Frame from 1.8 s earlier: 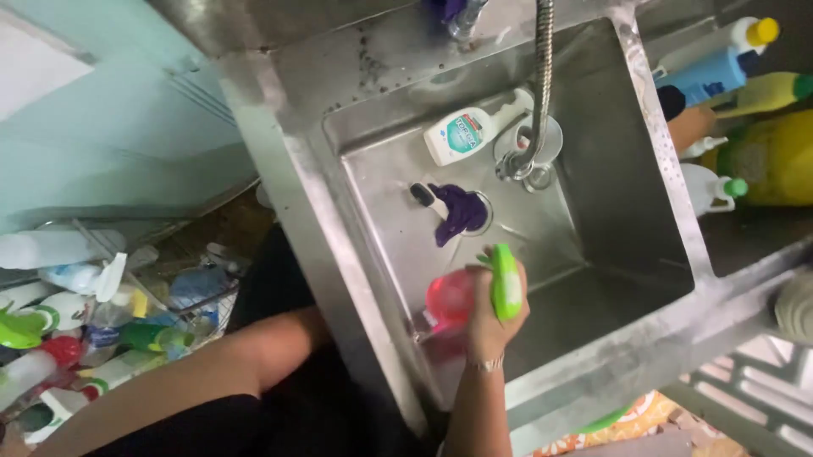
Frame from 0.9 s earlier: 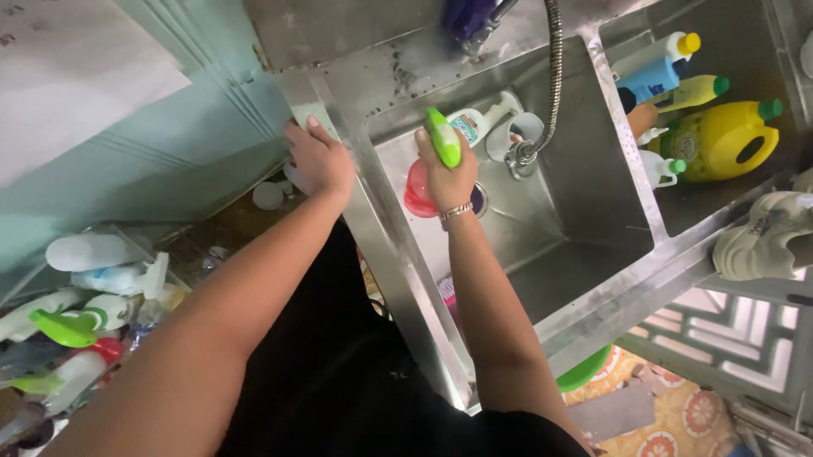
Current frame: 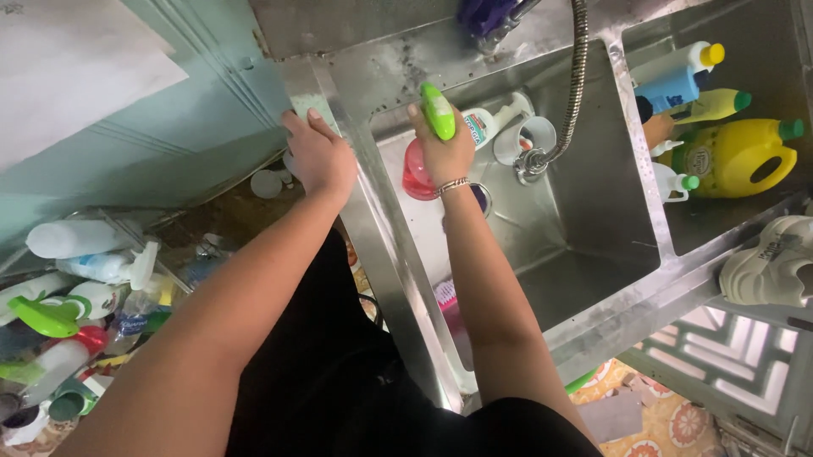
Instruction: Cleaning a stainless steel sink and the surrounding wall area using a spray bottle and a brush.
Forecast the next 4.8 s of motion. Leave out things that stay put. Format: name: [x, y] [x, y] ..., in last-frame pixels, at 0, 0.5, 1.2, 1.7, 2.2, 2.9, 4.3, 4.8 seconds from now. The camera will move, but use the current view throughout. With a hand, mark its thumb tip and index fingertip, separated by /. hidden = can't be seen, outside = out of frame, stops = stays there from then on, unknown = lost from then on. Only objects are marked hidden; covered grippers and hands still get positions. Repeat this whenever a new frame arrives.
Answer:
red spray bottle with green trigger head: [427, 146] [429, 148] [393, 104] [373, 92] [371, 87] [405, 90] [431, 109] [403, 114]
right hand: [412, 109]/[428, 112] [422, 109]/[434, 111] [366, 75]/[394, 67] [341, 71]/[365, 55] [333, 61]/[365, 52] [387, 58]/[414, 44] [427, 61]/[446, 69] [381, 85]/[406, 74]

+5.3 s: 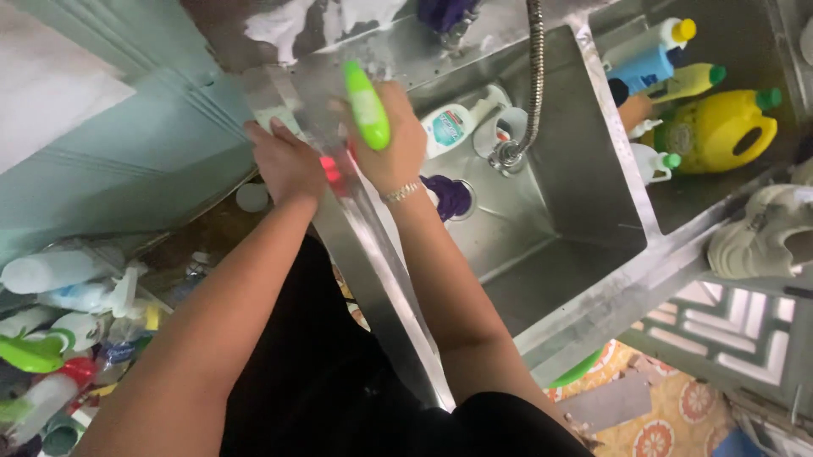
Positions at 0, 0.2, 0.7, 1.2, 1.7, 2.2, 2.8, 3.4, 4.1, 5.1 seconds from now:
red spray bottle with green trigger head: [368, 129] [443, 179] [518, 224] [506, 228] [503, 228] [487, 224] [556, 175] [574, 115] [575, 79] [576, 85]
left hand: [276, 118]/[271, 126] [278, 120]/[261, 118] [280, 120]/[261, 116] [267, 122]/[236, 117] [266, 116]/[240, 109] [264, 113]/[232, 108] [274, 123]/[258, 121] [277, 121]/[254, 120] [273, 123]/[250, 122] [272, 118]/[260, 122]
right hand: [342, 114]/[363, 89] [448, 147]/[458, 137] [532, 188]/[531, 186] [513, 194]/[517, 194] [506, 194]/[515, 193] [484, 195]/[498, 199] [559, 118]/[565, 105] [556, 45]/[569, 37] [545, 5]/outside [558, 17]/[593, 8]

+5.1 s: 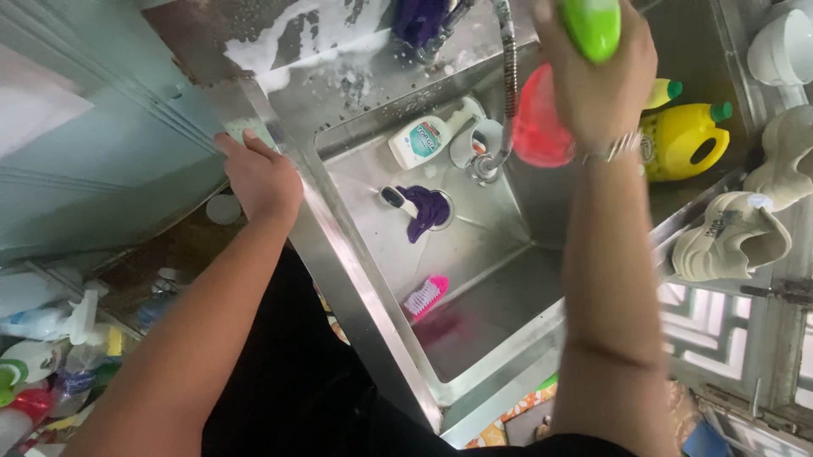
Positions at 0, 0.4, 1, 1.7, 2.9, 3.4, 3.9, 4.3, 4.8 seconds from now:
red spray bottle with green trigger head: [556, 91] [445, 138] [438, 99] [505, 205] [520, 190] [528, 190] [529, 198] [511, 223] [506, 219]
white scrub brush with orange handle: [478, 146] [478, 146] [478, 146] hidden hidden hidden hidden hidden [493, 175]
left hand: [249, 131]/[237, 136] [252, 130]/[228, 131] [258, 133]/[236, 136] [255, 135]/[237, 135] [249, 132]/[237, 136] [248, 132]/[230, 131] [250, 130]/[224, 129] [249, 131]/[222, 128] [237, 133]/[228, 130]
right hand: [536, 26]/[570, 16] [454, 85]/[471, 89] [440, 46]/[453, 61] [514, 156]/[519, 151] [516, 143]/[532, 152] [520, 146]/[539, 145] [525, 156]/[540, 153] [526, 193]/[534, 196] [503, 169]/[522, 158]

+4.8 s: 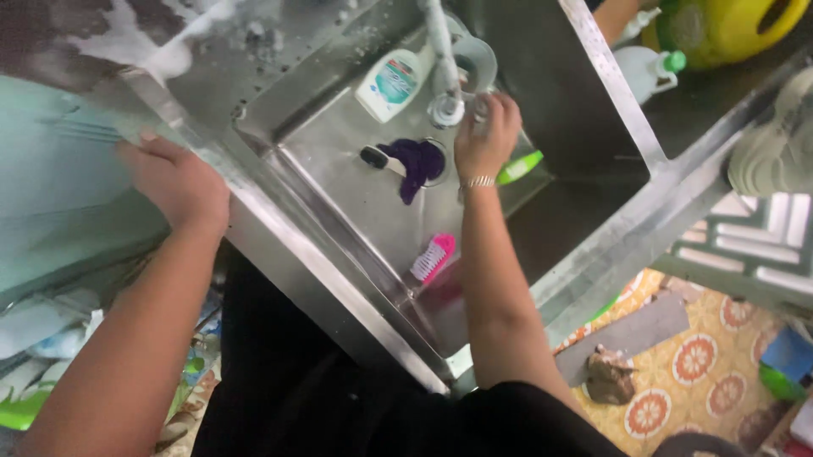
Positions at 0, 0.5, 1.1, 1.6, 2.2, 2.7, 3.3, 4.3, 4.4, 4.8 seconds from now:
white scrub brush with orange handle: [476, 117] [508, 78] [316, 70] [326, 23] [338, 31] [313, 62] [314, 55] [347, 55] [337, 70] [308, 92]
left hand: [150, 134]/[146, 131] [146, 138]/[133, 141] [151, 130]/[143, 135] [154, 133]/[152, 140] [156, 131]/[149, 136] stops
right hand: [479, 112]/[497, 94] [503, 89]/[507, 91] [295, 83]/[311, 65] [291, 27]/[307, 24] [304, 43]/[321, 35] [287, 59]/[309, 51] [288, 50]/[307, 42] [304, 65]/[327, 59] [300, 80]/[323, 73] [295, 97]/[293, 78]

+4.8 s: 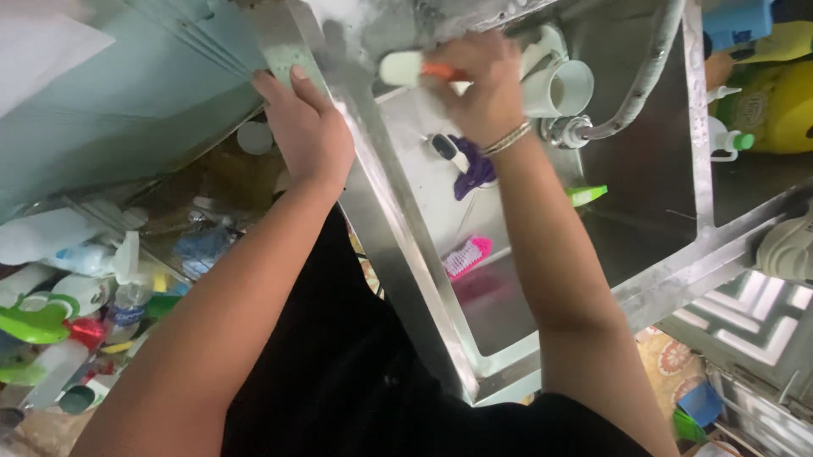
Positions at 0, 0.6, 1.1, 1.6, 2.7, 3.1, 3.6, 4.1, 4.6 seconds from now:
white scrub brush with orange handle: [434, 70] [453, 35] [409, 61] outside outside outside outside outside outside
left hand: [300, 71]/[285, 70] [301, 67]/[282, 65] [297, 68]/[270, 64] [297, 68]/[279, 69] [299, 72]/[270, 73] [298, 73]/[283, 81] [299, 73]/[286, 83] stops
right hand: [438, 75]/[448, 56] [428, 53]/[448, 39] [400, 67]/[420, 51] outside outside outside outside outside outside

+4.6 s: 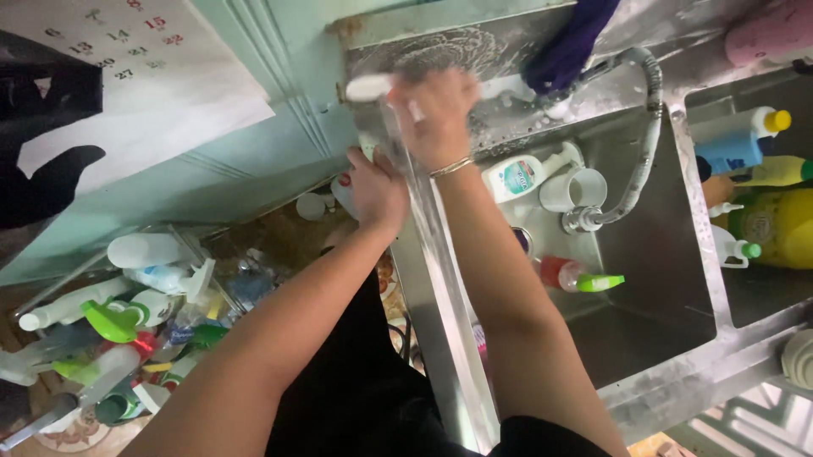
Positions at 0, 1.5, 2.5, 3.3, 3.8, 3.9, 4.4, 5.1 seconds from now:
white scrub brush with orange handle: [396, 93] [527, 49] hidden [554, 85] [436, 97] [456, 87] [501, 67] [482, 114]
left hand: [380, 146]/[370, 153] [377, 143]/[355, 143] [375, 147]/[348, 143] [381, 145]/[358, 145] [374, 144]/[362, 155] [375, 146]/[363, 154] [377, 148]/[361, 153] [381, 142]/[350, 137]
right hand: [406, 96]/[412, 85] [506, 51]/[512, 58] [638, 16]/[657, 11] [565, 93]/[547, 87] [446, 84]/[445, 75] [464, 77]/[457, 73] [497, 60]/[483, 57] [473, 119]/[481, 110]

